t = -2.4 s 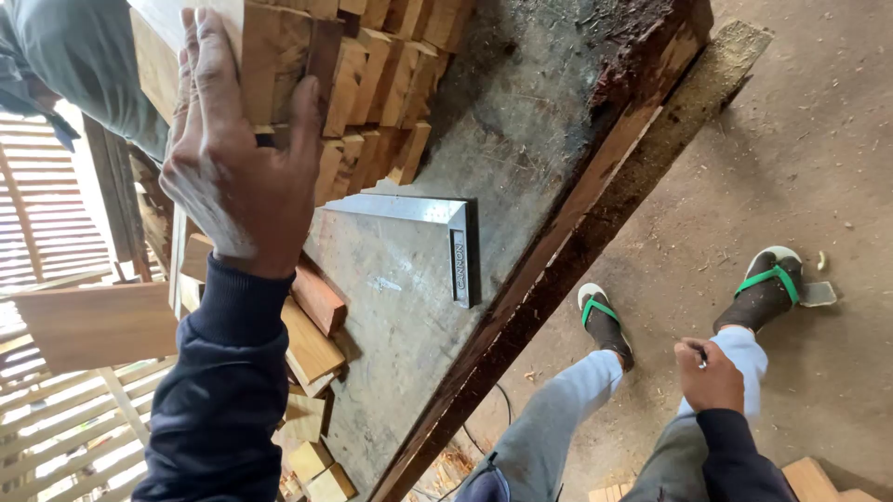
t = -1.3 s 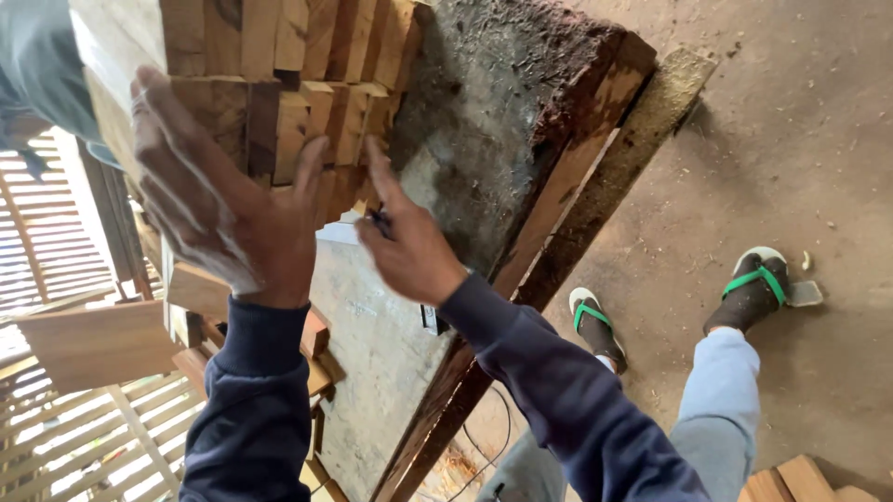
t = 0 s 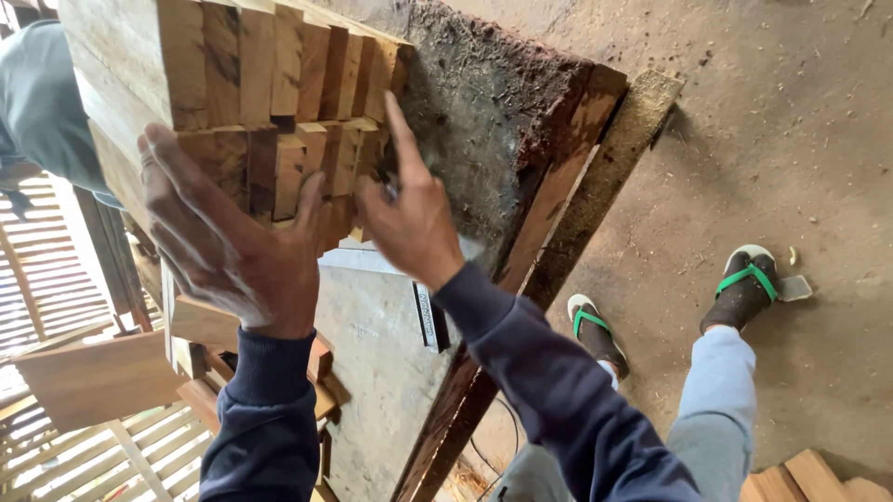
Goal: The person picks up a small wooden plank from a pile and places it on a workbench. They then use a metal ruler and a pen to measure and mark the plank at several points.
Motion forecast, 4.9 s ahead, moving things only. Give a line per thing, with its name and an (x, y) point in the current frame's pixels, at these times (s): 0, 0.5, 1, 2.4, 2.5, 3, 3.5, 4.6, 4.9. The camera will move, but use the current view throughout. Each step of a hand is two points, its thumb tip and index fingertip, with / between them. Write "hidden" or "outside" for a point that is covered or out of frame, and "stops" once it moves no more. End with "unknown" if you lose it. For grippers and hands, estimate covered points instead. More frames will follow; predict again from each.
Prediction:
left hand: (326, 148)/(155, 146) (331, 155)/(160, 138) (329, 151)/(160, 140) (257, 147)/(141, 128) (230, 147)/(134, 127) (188, 193)/(114, 150) (242, 279)/(76, 266) outside outside
right hand: (374, 179)/(396, 97) (355, 172)/(365, 93) (353, 179)/(360, 95) (294, 182)/(252, 104) (287, 180)/(248, 103) (279, 226)/(189, 127) (351, 202)/(333, 145) outside outside

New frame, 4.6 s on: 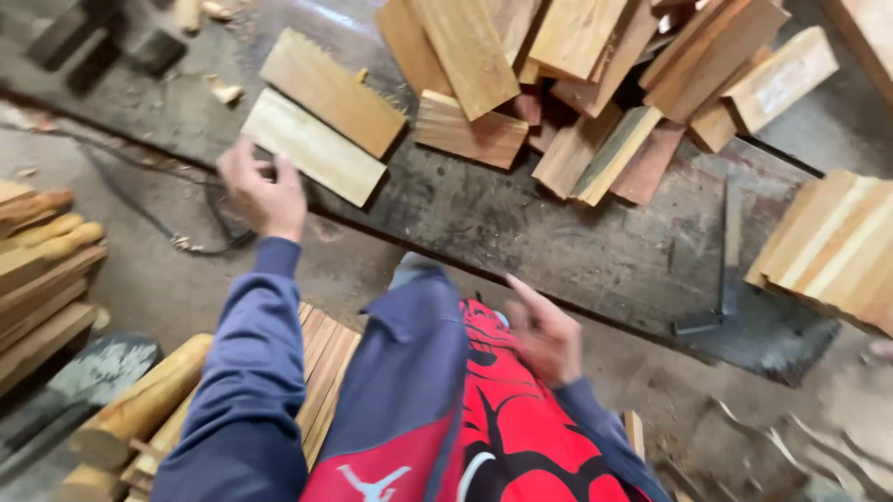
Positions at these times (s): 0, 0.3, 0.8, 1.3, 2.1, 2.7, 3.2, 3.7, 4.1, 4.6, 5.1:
orange-brown wooden plank: (335, 92) (335, 92) (348, 105) (398, 110) (612, 307) (669, 344) (680, 317) (620, 310) (592, 319) (588, 276) (561, 282)
ballpoint pen: hidden hidden (541, 273) (604, 328) (650, 355) (702, 387) (705, 362) hidden hidden hidden hidden
left hand: (282, 162)/(253, 139) (268, 115)/(221, 84) (344, 120)/(349, 70) (380, 122)/(375, 111) (598, 273)/(598, 304) (669, 313)/(672, 299) (617, 374)/(621, 368) (616, 318)/(598, 294) (621, 331)/(616, 296) (566, 310)/(587, 279) (510, 294)/(530, 276)
right hand: (513, 310)/(512, 281) (397, 242)/(385, 197) (528, 273)/(533, 256) (588, 310)/(593, 301) (622, 341)/(628, 338) (685, 377)/(679, 364) (680, 348)/(684, 344) (639, 357)/(642, 347) (636, 347)/(625, 342) (704, 336)/(732, 333) (704, 314)/(739, 326)

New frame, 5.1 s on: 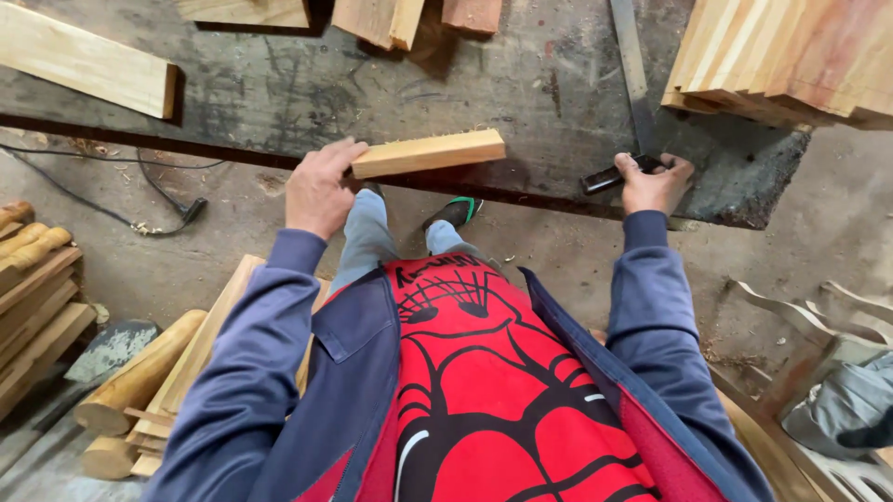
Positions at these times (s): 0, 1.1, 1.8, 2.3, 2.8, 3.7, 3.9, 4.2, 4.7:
orange-brown wooden plank: (426, 153) (379, 139) (381, 127) (411, 135) (408, 134) (420, 144) (428, 140) (432, 143) (435, 122)
pale wooden plank: (84, 61) (161, 96) (380, 88) (294, 81) (300, 76) (286, 76) (433, 93) (436, 129) (448, 112)
ballpoint pen: hidden (447, 153) (458, 138) (480, 161) (476, 165) (497, 168) (506, 163) (500, 150) hidden
left hand: (353, 176)/(364, 148) (20, 46)/(31, 37) (314, 95)/(314, 61) (197, 45)/(225, 35) (253, 39)/(272, 58) (288, 84)/outside (401, 103)/(428, 77) (399, 185)/(418, 101) (382, 126)/(353, 86)
right hand: (622, 156)/(666, 159) (438, 147)/(421, 124) (442, 137)/(445, 108) (476, 152)/(470, 137) (472, 144)/(468, 143) (493, 170)/(488, 143) (494, 162)/(511, 123) (484, 146)/(499, 99) (483, 130)/(507, 96)

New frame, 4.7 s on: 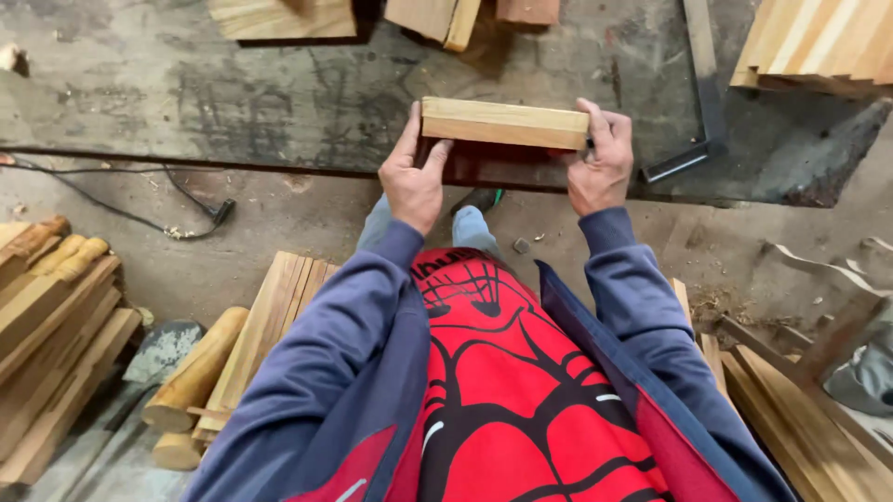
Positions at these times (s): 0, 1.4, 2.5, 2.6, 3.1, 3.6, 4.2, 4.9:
orange-brown wooden plank: (504, 134) (500, 155) (508, 142) (513, 143) (533, 158) (542, 225) (528, 147) (530, 147)
pale wooden plank: (504, 113) (508, 125) (513, 120) (525, 121) (598, 159) (604, 235) (551, 127) (547, 126)
ballpoint pen: hidden (588, 169) hidden hidden (690, 200) (750, 148) hidden hidden
left hand: (447, 141)/(416, 102) (435, 140)/(439, 118) (473, 160)/(410, 102) (493, 183)/(485, 98) (559, 170)/(536, 175) (567, 240)/(561, 233) (521, 158)/(517, 132) (510, 137)/(511, 131)
right hand: (553, 138)/(583, 102) (570, 153)/(578, 137) (573, 153)/(585, 116) (581, 158)/(592, 117) (684, 169)/(689, 154) (742, 104)/(779, 104) (683, 147)/(757, 145) (580, 158)/(620, 84)

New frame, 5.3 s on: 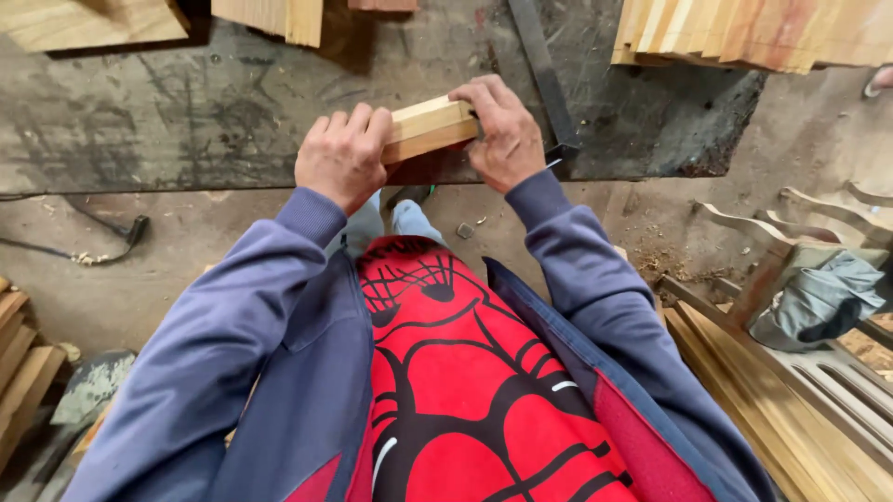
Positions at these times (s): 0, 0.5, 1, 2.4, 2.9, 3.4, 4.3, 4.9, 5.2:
orange-brown wooden plank: (414, 144) (409, 144) (398, 147) (394, 146) (394, 146) (413, 159) (399, 157) (372, 160) (372, 163)
pale wooden plank: (413, 119) (408, 114) (393, 114) (718, 146) outside outside stops
metal try square ruler: (544, 77) (549, 78) (544, 70) (544, 70) (544, 70) (544, 70) (533, 63) (568, 111) (514, 155)
ballpoint pen: (554, 163) (546, 156) (537, 147) hidden hidden hidden (570, 135) (592, 211) (588, 220)
left hand: (370, 139)/(374, 133) (380, 149)/(381, 107) (345, 123)/(344, 111) (631, 240)/(648, 182) (549, 198)/(544, 170) (379, 194)/(396, 159) (387, 201)/(353, 141) (309, 196)/(301, 167) (304, 201)/(264, 170)
right hand: (489, 138)/(453, 98) (556, 140)/(591, 135) (488, 131)/(520, 114) (665, 195)/(733, 170) outside (673, 159)/(685, 145) (542, 146)/(570, 139) (573, 193)/(565, 201) (562, 211)/(557, 220)

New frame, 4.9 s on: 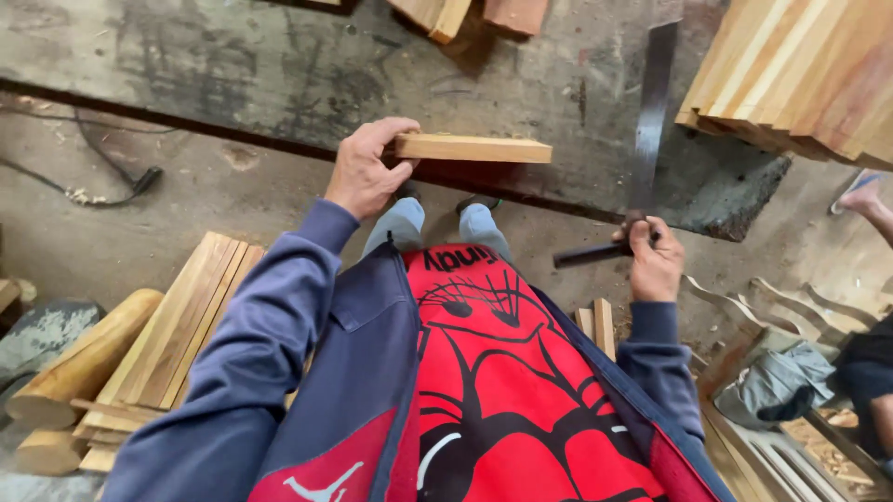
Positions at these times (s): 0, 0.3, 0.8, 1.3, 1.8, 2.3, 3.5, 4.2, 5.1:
metal try square ruler: (647, 146) (592, 174) (515, 212) (715, 184) (715, 194) (876, 239) (605, 188) stops
ballpoint pen: (653, 237) (654, 242) (656, 259) (658, 278) (621, 279) (595, 260) (524, 200) (543, 187) (542, 188)
left hand: (414, 164)/(419, 135) (410, 166)/(384, 129) (409, 193)/(404, 183) (508, 193)/(523, 138) (615, 296)/(608, 296) (579, 271)/(576, 269) (541, 185)/(537, 161) (556, 185)/(554, 168) (554, 187)/(555, 171)
right hand: (639, 218)/(628, 224) (631, 231)/(623, 237) (586, 219)/(584, 229) (656, 245)/(656, 234) (656, 240)/(652, 232) (839, 243)/(850, 236) (621, 196)/(615, 168) (616, 194)/(612, 166) (614, 193)/(614, 166)

